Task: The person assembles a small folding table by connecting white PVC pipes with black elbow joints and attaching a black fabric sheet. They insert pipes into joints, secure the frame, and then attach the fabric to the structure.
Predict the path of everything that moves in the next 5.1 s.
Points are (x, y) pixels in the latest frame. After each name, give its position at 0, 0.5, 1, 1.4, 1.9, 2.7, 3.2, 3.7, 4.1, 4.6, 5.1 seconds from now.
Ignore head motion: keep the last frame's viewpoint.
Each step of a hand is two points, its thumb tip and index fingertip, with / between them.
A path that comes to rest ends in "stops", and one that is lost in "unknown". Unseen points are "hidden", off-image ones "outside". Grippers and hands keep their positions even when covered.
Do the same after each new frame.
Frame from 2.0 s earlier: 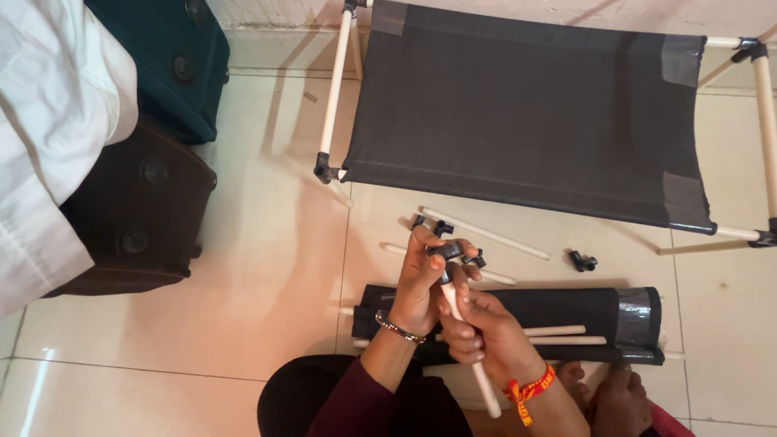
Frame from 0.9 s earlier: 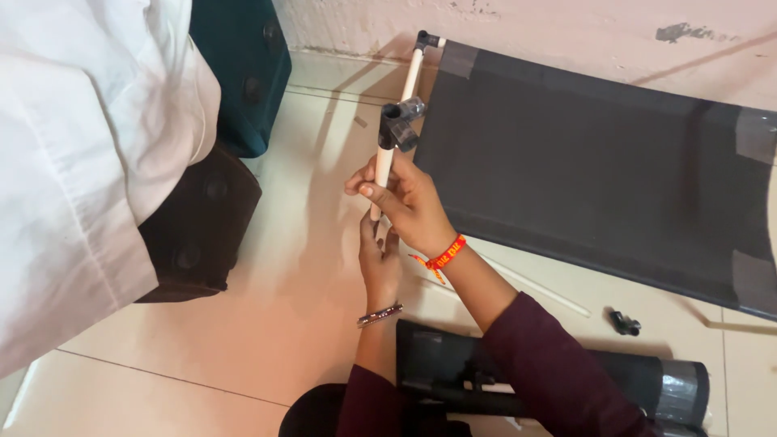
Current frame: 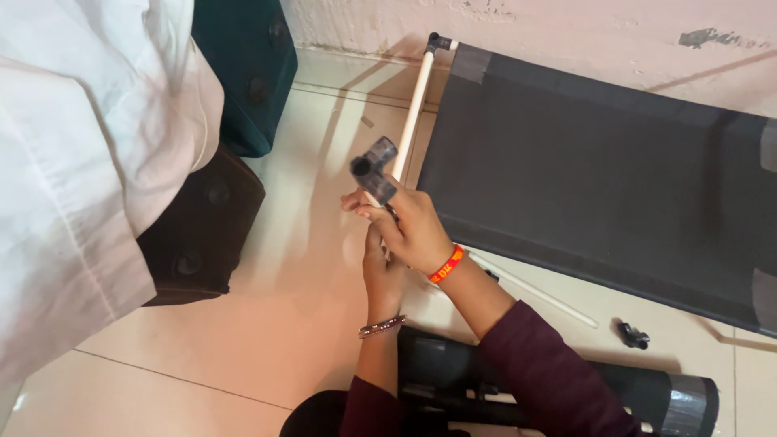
taped black corner joint: (516, 316) (516, 316) (516, 316) (516, 316) (518, 325) (485, 321) (459, 293) (462, 297) (464, 297) stops
long white pipe: (558, 410) (558, 410) (558, 410) (558, 410) (558, 410) (558, 410) (558, 410) (558, 410) (549, 410) (550, 382) (544, 382)
long white pipe: (483, 318) (483, 318) (483, 318) (483, 318) (483, 318) (483, 318) (480, 341) (493, 321) (490, 313) stops
small black corner joint: hidden hidden hidden hidden (485, 390) (485, 390) (485, 390) (485, 390) (485, 390) (484, 354) (487, 370)
left hand: (406, 237)/(383, 210) (404, 231)/(398, 212) (413, 235)/(397, 209) (406, 238)/(383, 207) (429, 259)/(380, 223) (479, 338)/(492, 297) (441, 302)/(454, 272) (449, 302)/(457, 279) (453, 304)/(456, 280) stops
right hand: (361, 209)/(356, 188) (367, 206)/(365, 186) (368, 201)/(367, 179) (444, 286)/(438, 264) (518, 334)/(525, 315) (490, 321)/(492, 311) (506, 343)/(508, 326) (530, 356)/(531, 348) (543, 408)/(543, 389) (544, 369)/(542, 362) (549, 411)/(551, 391)

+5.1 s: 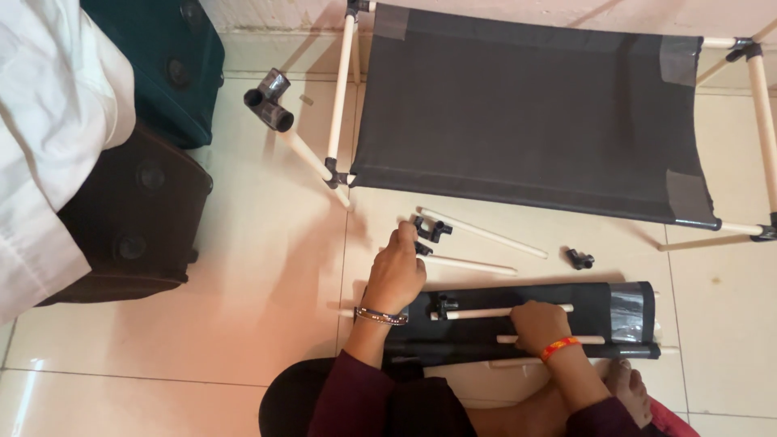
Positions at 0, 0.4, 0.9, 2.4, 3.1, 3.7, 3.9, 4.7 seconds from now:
taped black corner joint: (422, 249) (421, 246) (434, 243) (424, 251) (413, 235) (408, 230) (407, 226) (417, 225)
short white pipe: (550, 340) (526, 334) (481, 283) (468, 283) (463, 264) (466, 256) (461, 264) (477, 269)
left hand: (412, 260)/(411, 234) (417, 256)/(413, 230) (432, 249)/(424, 234) (441, 257)/(445, 230) (425, 234)/(417, 212) (411, 232)/(413, 206) (415, 232)/(412, 202) (428, 234)/(420, 204)
right hand: (519, 344)/(519, 326) (498, 336)/(502, 329) (464, 274)/(455, 255) (461, 274)/(451, 277) (449, 261)/(447, 237) (446, 257)/(446, 234) (444, 257)/(448, 236) (457, 257)/(463, 241)

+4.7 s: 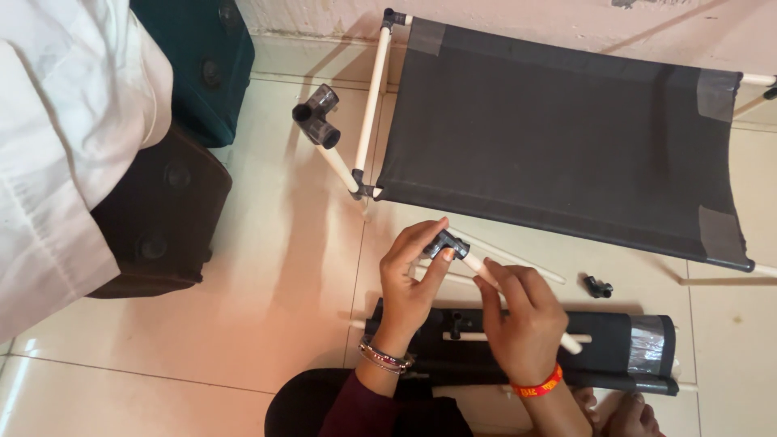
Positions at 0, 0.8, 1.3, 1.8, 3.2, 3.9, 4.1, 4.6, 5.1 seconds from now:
taped black corner joint: (446, 244) (455, 253) (462, 243) (459, 239) outside outside outside outside outside
short white pipe: (521, 302) (491, 311) (484, 317) (474, 318) outside outside outside outside outside
left hand: (453, 252)/(447, 221) (468, 263)/(467, 231) (450, 253)/(466, 220) (451, 252)/(463, 223) (380, 195)/(371, 187) (382, 190)/(369, 169) (384, 213)/(370, 182) (390, 218)/(378, 193) (388, 218)/(374, 200)
right hand: (481, 278)/(489, 262) (474, 284)/(466, 282) (484, 279)/(457, 289) (475, 279)/(457, 298) outside outside outside outside outside

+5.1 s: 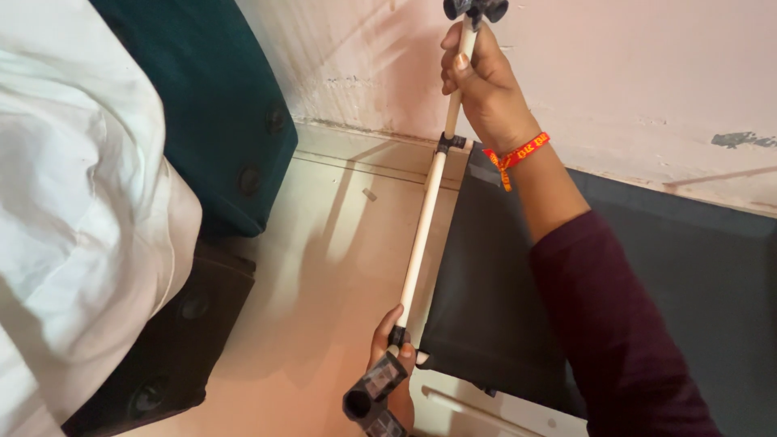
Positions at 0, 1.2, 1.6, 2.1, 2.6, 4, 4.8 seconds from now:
taped black corner joint: (475, 8) (508, 37) (519, 27) (517, 32) (508, 33) hidden hidden
short white pipe: (460, 80) (472, 86) (473, 92) (474, 99) (470, 99) (489, 296) (489, 296)
left hand: (410, 344)/(396, 314) (412, 346)/(409, 313) (418, 344)/(413, 303) (421, 352)/(417, 314) (419, 358)/(417, 307) (411, 370)/(385, 333) outside/(375, 379)
right hand: (454, 57)/(447, 47) (469, 45)/(469, 55) (446, 56)/(453, 93) (476, 50)/(465, 89) (474, 51)/(463, 91) (522, 435)/(527, 413) outside

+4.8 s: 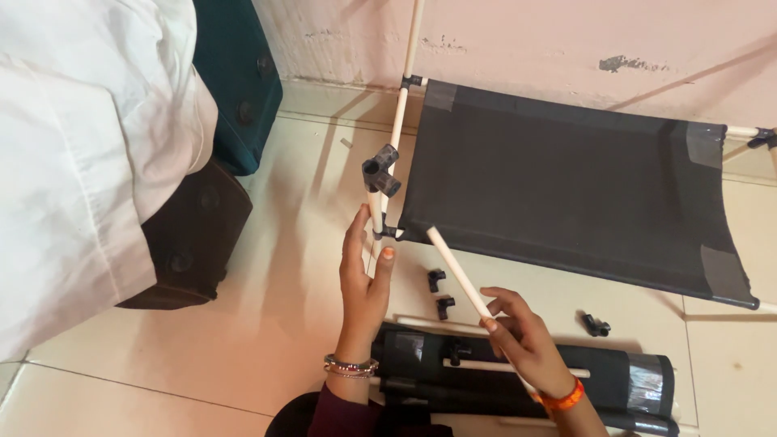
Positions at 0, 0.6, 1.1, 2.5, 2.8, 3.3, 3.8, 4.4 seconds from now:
taped black corner joint: (380, 171) (387, 170) (377, 187) (389, 198) (388, 206) (388, 192) (388, 161) (388, 161)
long white pipe: (483, 312) (462, 188) (456, 75) (416, 76) (393, 81) (387, 69) (404, 76) (394, 82)
left hand: (391, 245)/(363, 208) (368, 159)/(399, 144) (361, 189)/(378, 166) (368, 196)/(384, 156) (373, 211)/(382, 164) (375, 185)/(385, 150) (421, 25)/outside (410, 25)/outside
right hand: (489, 323)/(481, 295) (476, 168)/(458, 149) (453, 65)/(452, 41) (409, 66)/(407, 54) (384, 71)/(382, 71) (422, 21)/outside outside outside

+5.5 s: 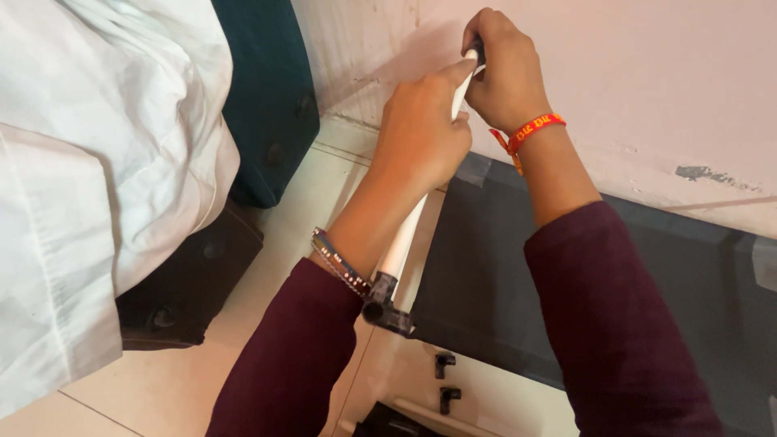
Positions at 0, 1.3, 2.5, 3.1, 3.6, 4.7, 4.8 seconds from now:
taped black corner joint: (382, 307) (410, 318) (354, 308) stops
long white pipe: (429, 164) (437, 158) (413, 163) stops
left hand: (459, 115)/(469, 56) (431, 265)/(424, 275) (366, 345)/(358, 311) (368, 341)/(365, 318) (367, 339)/(367, 324) (368, 339)/(366, 333) (367, 340)/(367, 333)
right hand: (474, 68)/(474, 44) (458, 76)/(468, 57) (502, 409)/(519, 387) (487, 419)/(509, 391) (502, 426)/(524, 393) (587, 417)/(574, 384) (599, 417)/(580, 385)

